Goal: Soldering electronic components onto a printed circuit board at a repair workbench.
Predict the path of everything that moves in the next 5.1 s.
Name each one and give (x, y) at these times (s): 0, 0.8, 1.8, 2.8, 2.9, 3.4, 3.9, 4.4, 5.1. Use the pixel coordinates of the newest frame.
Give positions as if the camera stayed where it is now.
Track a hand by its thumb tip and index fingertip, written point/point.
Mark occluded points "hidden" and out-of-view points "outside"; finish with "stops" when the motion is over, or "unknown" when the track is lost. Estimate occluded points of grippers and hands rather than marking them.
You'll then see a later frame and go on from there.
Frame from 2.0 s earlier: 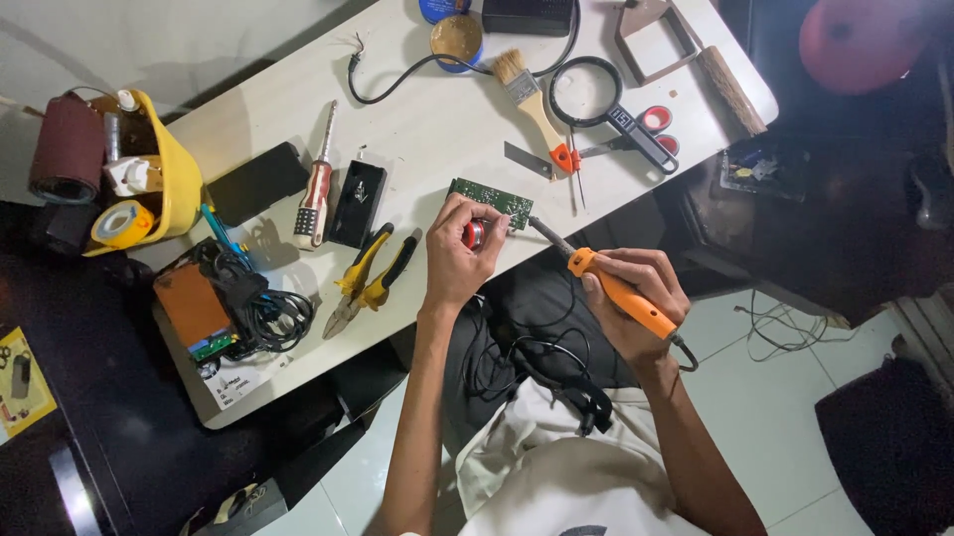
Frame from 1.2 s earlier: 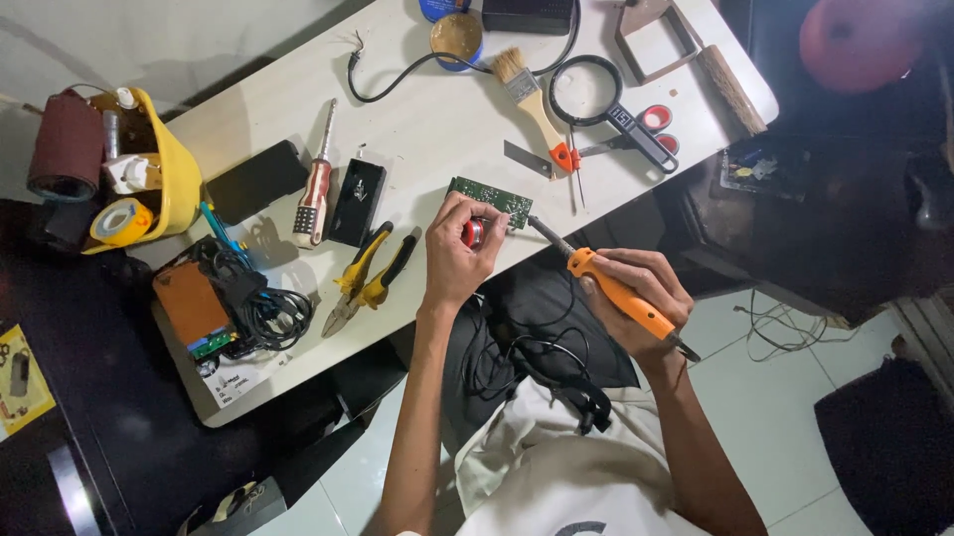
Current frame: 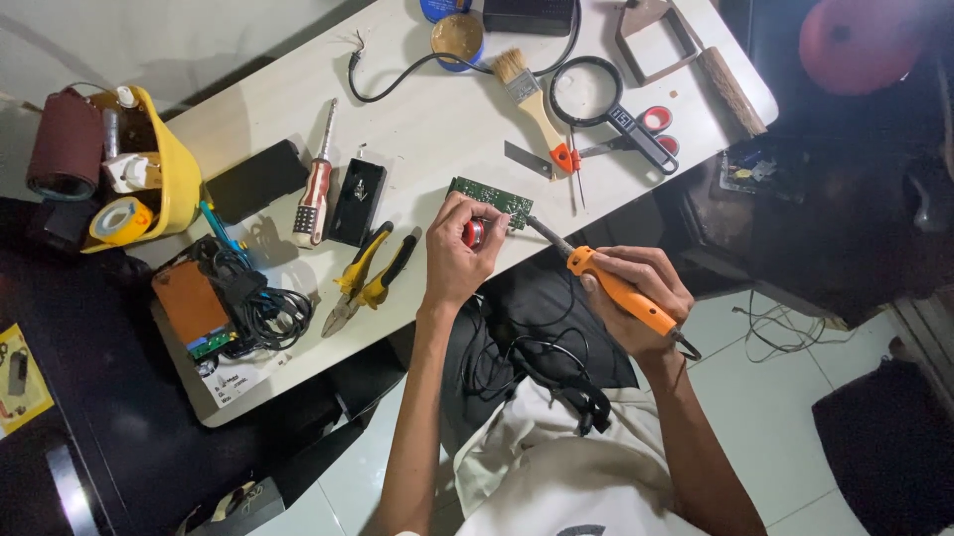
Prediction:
orange soldering iron: (608, 280) (613, 281) (609, 278) (617, 278) (632, 276) (695, 238) (832, 54) outside outside
red solder wire spool: (473, 232) (472, 232) (472, 231) (471, 232) (469, 233) (430, 247) (431, 247) (433, 249) (440, 257)
left hand: (505, 219)/(497, 220) (504, 219)/(496, 221) (505, 218)/(496, 221) (503, 218)/(496, 221) (502, 219)/(492, 221) (446, 219)/(444, 218) (444, 220)/(437, 219) (452, 224)/(447, 228) (465, 225)/(456, 253)
right hand: (587, 274)/(601, 259) (593, 277)/(609, 257) (587, 271)/(603, 255) (596, 271)/(613, 258) (612, 266)/(629, 255) (677, 226)/(696, 214) (807, 29)/(801, 48) outside (674, 59)/(717, 17)

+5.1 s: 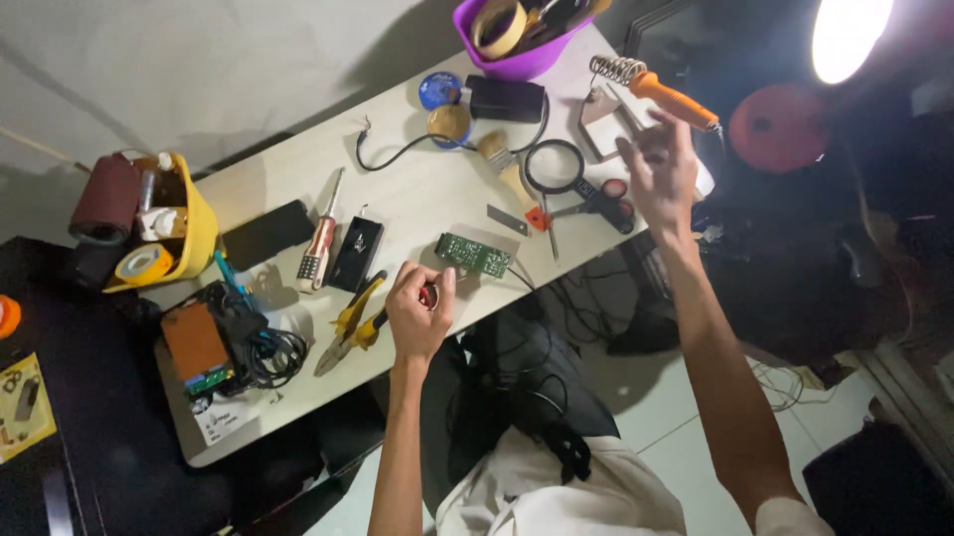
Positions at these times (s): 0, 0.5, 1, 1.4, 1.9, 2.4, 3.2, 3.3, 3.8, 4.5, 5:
red solder wire spool: (428, 296) (437, 294) (438, 293) (438, 292) (437, 294) (437, 294) (448, 272) (449, 271) (451, 266) hidden hidden
black magnifying glass: (575, 182) (576, 176) (547, 290) (542, 305) (539, 306) (544, 292) (576, 187) stops
green circuit board with black cable: (474, 255) (474, 255) (474, 255) (474, 255) (474, 255) (474, 255) (474, 255) (476, 253) (478, 255) (461, 266) (457, 271)
left hand: (450, 268)/(442, 294) (469, 279)/(454, 292) (468, 280)/(456, 288) (471, 281)/(457, 283) (470, 281)/(459, 282) (468, 283)/(458, 286) (485, 283)/(479, 232) (483, 283)/(483, 232) (475, 275)/(487, 238) (457, 289)/(473, 250) (456, 292)/(466, 255)
right hand: (623, 139)/(652, 109) (582, 194)/(599, 178) (560, 309)/(568, 280) (560, 320)/(566, 294) (556, 322)/(565, 294) (563, 304)/(569, 286) (582, 203)/(596, 188) (583, 205)/(597, 185) (512, 278)/(516, 270) (501, 284)/(497, 276) (496, 283)/(491, 275)

